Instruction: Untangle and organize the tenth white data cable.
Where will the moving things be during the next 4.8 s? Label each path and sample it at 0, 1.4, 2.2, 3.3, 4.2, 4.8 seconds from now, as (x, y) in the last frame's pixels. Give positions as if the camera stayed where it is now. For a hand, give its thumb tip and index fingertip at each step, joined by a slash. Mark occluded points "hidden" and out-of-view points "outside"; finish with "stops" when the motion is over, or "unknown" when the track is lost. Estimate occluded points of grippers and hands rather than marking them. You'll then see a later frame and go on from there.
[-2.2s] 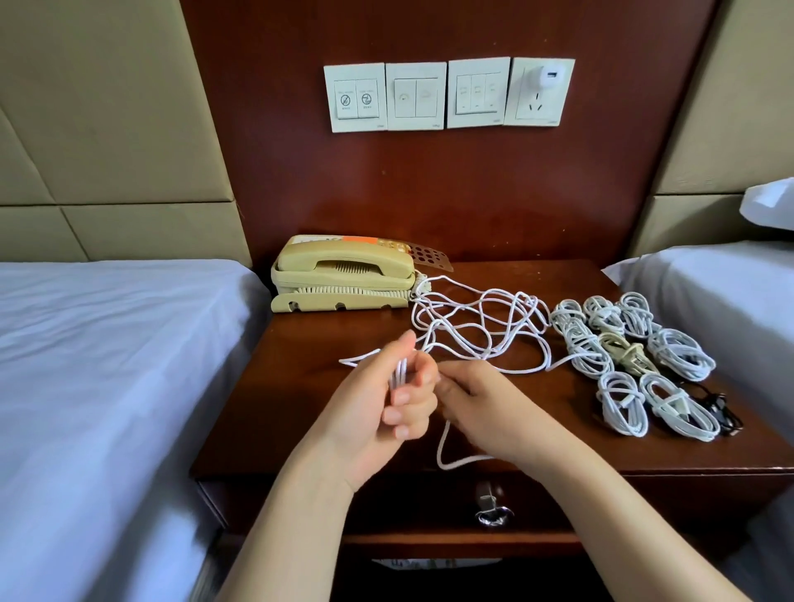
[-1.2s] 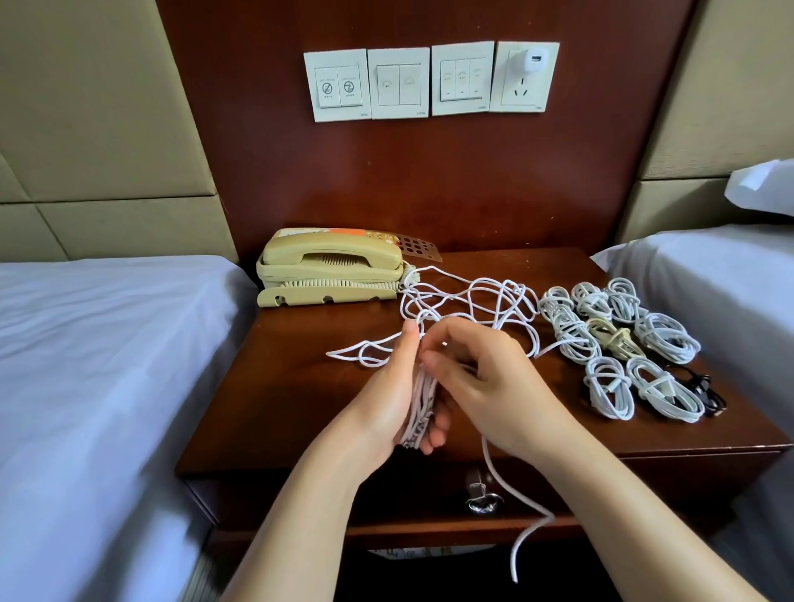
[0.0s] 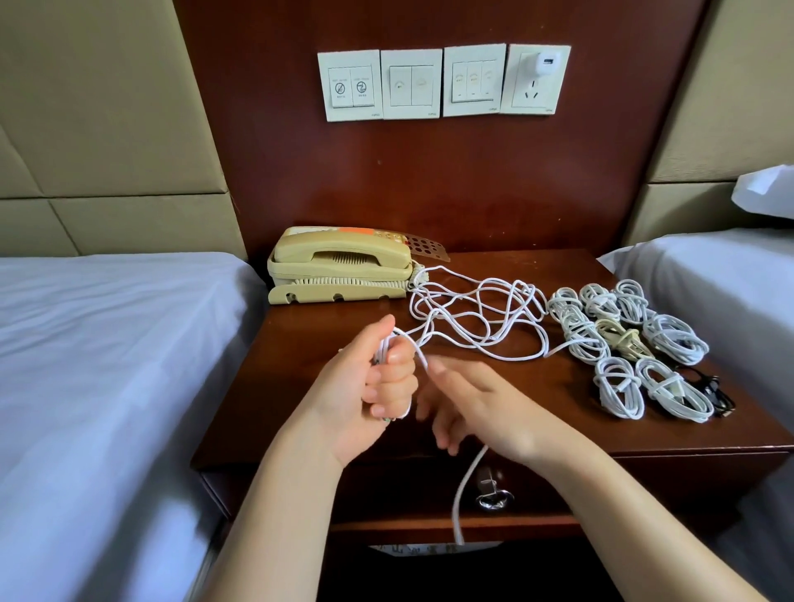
white data cable: (388, 354) (451, 380) (438, 349) (448, 424) (389, 348) (421, 381)
left hand: (396, 318)/(389, 362) (430, 328)/(452, 374) (390, 307)/(425, 360) (453, 364)/(408, 399) (347, 302)/(371, 352) (406, 329)/(412, 380)
right hand: (423, 361)/(404, 396) (458, 313)/(457, 373) (455, 315)/(458, 365) (448, 338)/(448, 363) (396, 384)/(406, 397) (420, 344)/(433, 365)

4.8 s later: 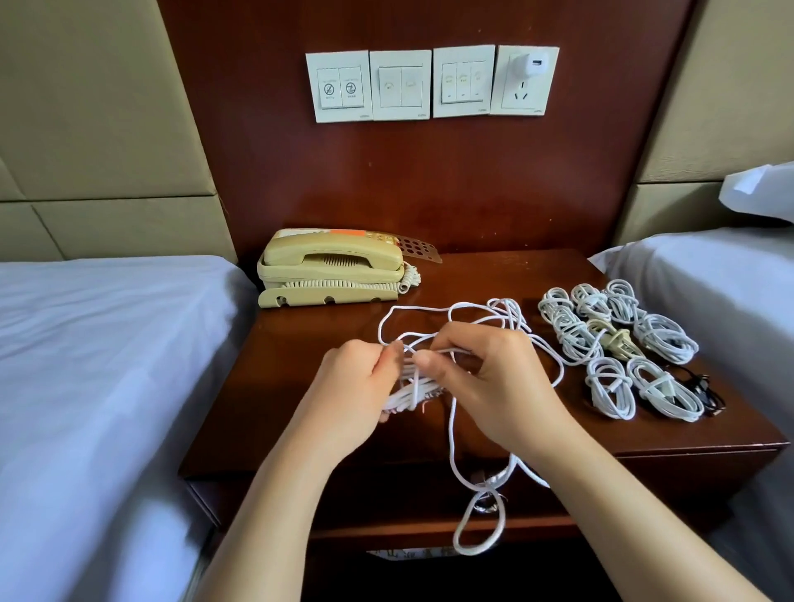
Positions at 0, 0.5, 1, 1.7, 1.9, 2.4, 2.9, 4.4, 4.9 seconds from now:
white data cable: (412, 385) (415, 358) (396, 365) (385, 348) (389, 362) (439, 388) (409, 339) (409, 346) (414, 341)
left hand: (397, 331)/(403, 383) (391, 311)/(407, 370) (372, 314)/(368, 369) (345, 306)/(358, 365) (352, 310)/(352, 366) (423, 339)/(420, 390) (388, 304)/(404, 368) (385, 330)/(430, 352) (389, 326)/(433, 348)
right hand: (410, 347)/(423, 369) (412, 357)/(420, 391) (405, 353)/(404, 371) (388, 382)/(411, 407) (387, 397)/(401, 415) (424, 354)/(438, 397) (416, 370)/(446, 395) (410, 366)/(417, 376) (418, 350)/(433, 368)

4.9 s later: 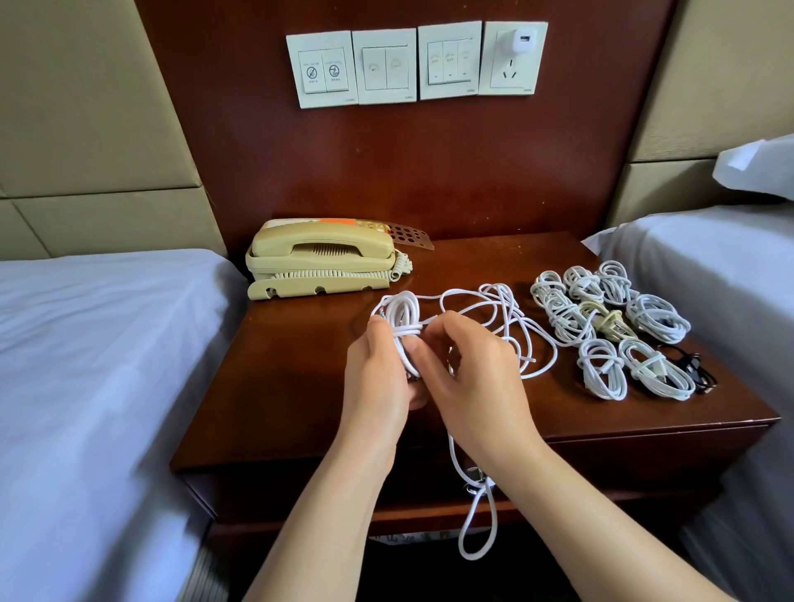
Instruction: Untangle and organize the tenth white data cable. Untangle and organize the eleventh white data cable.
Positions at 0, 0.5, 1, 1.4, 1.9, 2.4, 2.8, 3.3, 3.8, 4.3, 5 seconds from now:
white data cable: (403, 328) (413, 310) (403, 322) (415, 325) (396, 324) (406, 329) (395, 320) (438, 318) (530, 308) (576, 287) (523, 293)
white data cable: (499, 320) (499, 320) (499, 320) (499, 320) (499, 320) (499, 320) (499, 320) (499, 320) (499, 320) (484, 317) (393, 296)
left hand: (378, 314)/(423, 334) (397, 301)/(433, 318) (389, 305)/(433, 337) (394, 308)/(439, 349) (378, 309)/(417, 335) (385, 312)/(415, 350) (378, 304)/(409, 343) (417, 303)/(440, 305) (518, 308)/(521, 303) (517, 350)/(511, 319) (420, 326)/(417, 300)
right hand: (406, 337)/(422, 354) (419, 326)/(431, 351) (422, 322)/(421, 325) (426, 326)/(436, 343) (419, 332)/(412, 334) (426, 328)/(424, 339) (407, 336)/(405, 343) (437, 315)/(431, 305) (526, 299)/(520, 293) (582, 262)/(578, 259) (516, 264)/(522, 268)

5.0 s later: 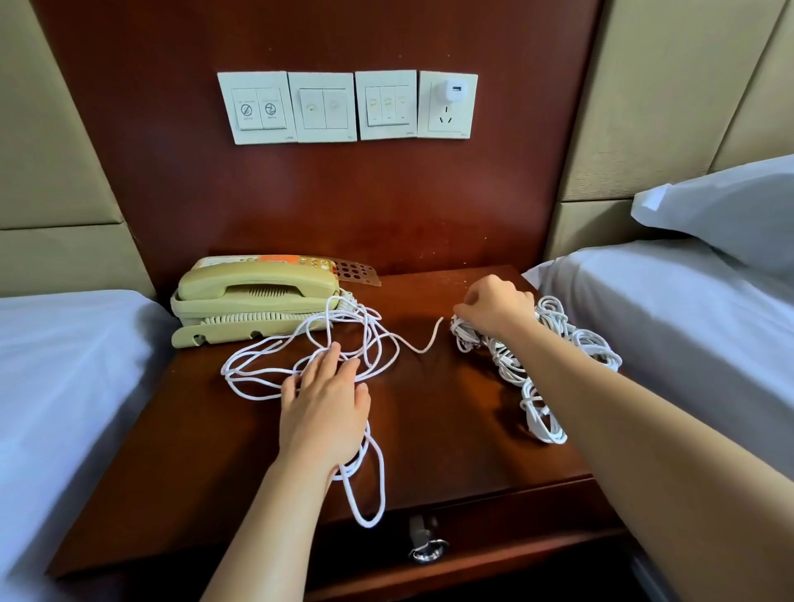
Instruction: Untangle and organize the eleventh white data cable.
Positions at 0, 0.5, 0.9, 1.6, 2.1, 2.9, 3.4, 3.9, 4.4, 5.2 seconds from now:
white data cable: (325, 348) (318, 353) (311, 379) (326, 369) (339, 369) (322, 366) (351, 369) (366, 374) (279, 401) (283, 376)
left hand: (361, 372)/(360, 343) (347, 367)/(348, 350) (314, 405)/(302, 395) (275, 386)/(281, 399) (306, 397)/(312, 393) (325, 411)/(349, 373) (334, 396)/(329, 386) (336, 367)/(342, 343) (347, 392)/(329, 463) (327, 396)/(316, 417)
right hand: (459, 302)/(466, 305) (420, 338)/(416, 334) (336, 416)/(342, 409) (443, 333)/(427, 348) (433, 343)/(438, 314) (374, 396)/(373, 394) (449, 338)/(444, 354) (413, 362)/(401, 379) (368, 348)/(361, 372) (351, 372)/(366, 400)

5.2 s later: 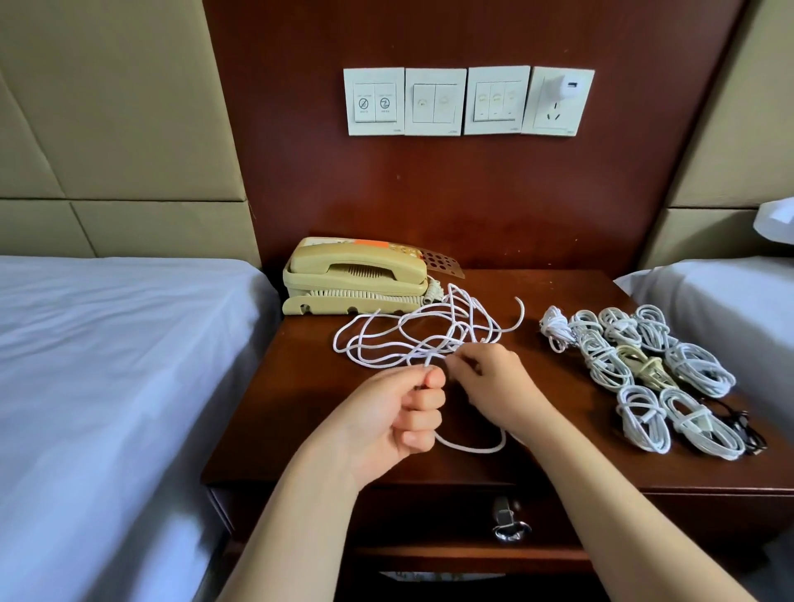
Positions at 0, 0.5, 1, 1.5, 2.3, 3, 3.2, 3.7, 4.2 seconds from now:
white data cable: (424, 340) (430, 334) (454, 334) (440, 330) (452, 336) (433, 340) (442, 342) (446, 343) (447, 355)
left hand: (431, 370)/(427, 385) (436, 351)/(412, 397) (414, 316)/(426, 350) (430, 336)/(453, 373) (500, 343)/(485, 400) (464, 349)/(444, 393) (414, 324)/(410, 367) (397, 324)/(421, 364) (454, 334)/(469, 402)
right hand: (446, 354)/(459, 381) (448, 335)/(445, 354) (434, 414)/(446, 431) (440, 374)/(449, 404) (482, 343)/(503, 376) (454, 358)/(458, 392) (433, 393)/(438, 432) (423, 404)/(439, 434) (453, 338)/(468, 368)

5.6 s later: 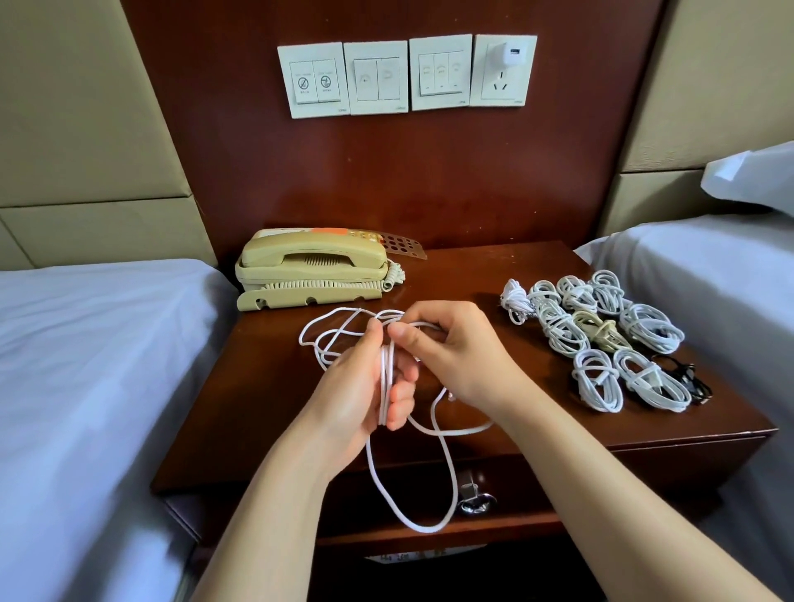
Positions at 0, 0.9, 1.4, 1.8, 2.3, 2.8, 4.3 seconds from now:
white data cable: (387, 370) (397, 377) (391, 375) (383, 390) (380, 383) (359, 332) (396, 341)
left hand: (380, 315)/(415, 375) (357, 311)/(373, 341) (336, 316)/(374, 344) (379, 323)/(391, 369) (346, 312)/(339, 349) (234, 299)/(242, 326) (251, 322)/(259, 343)
right hand: (388, 325)/(396, 351) (385, 394)/(416, 414) (367, 405)/(378, 418) (379, 348)/(389, 363) (396, 337)/(392, 384) (384, 336)/(383, 314) (419, 344)/(432, 384)

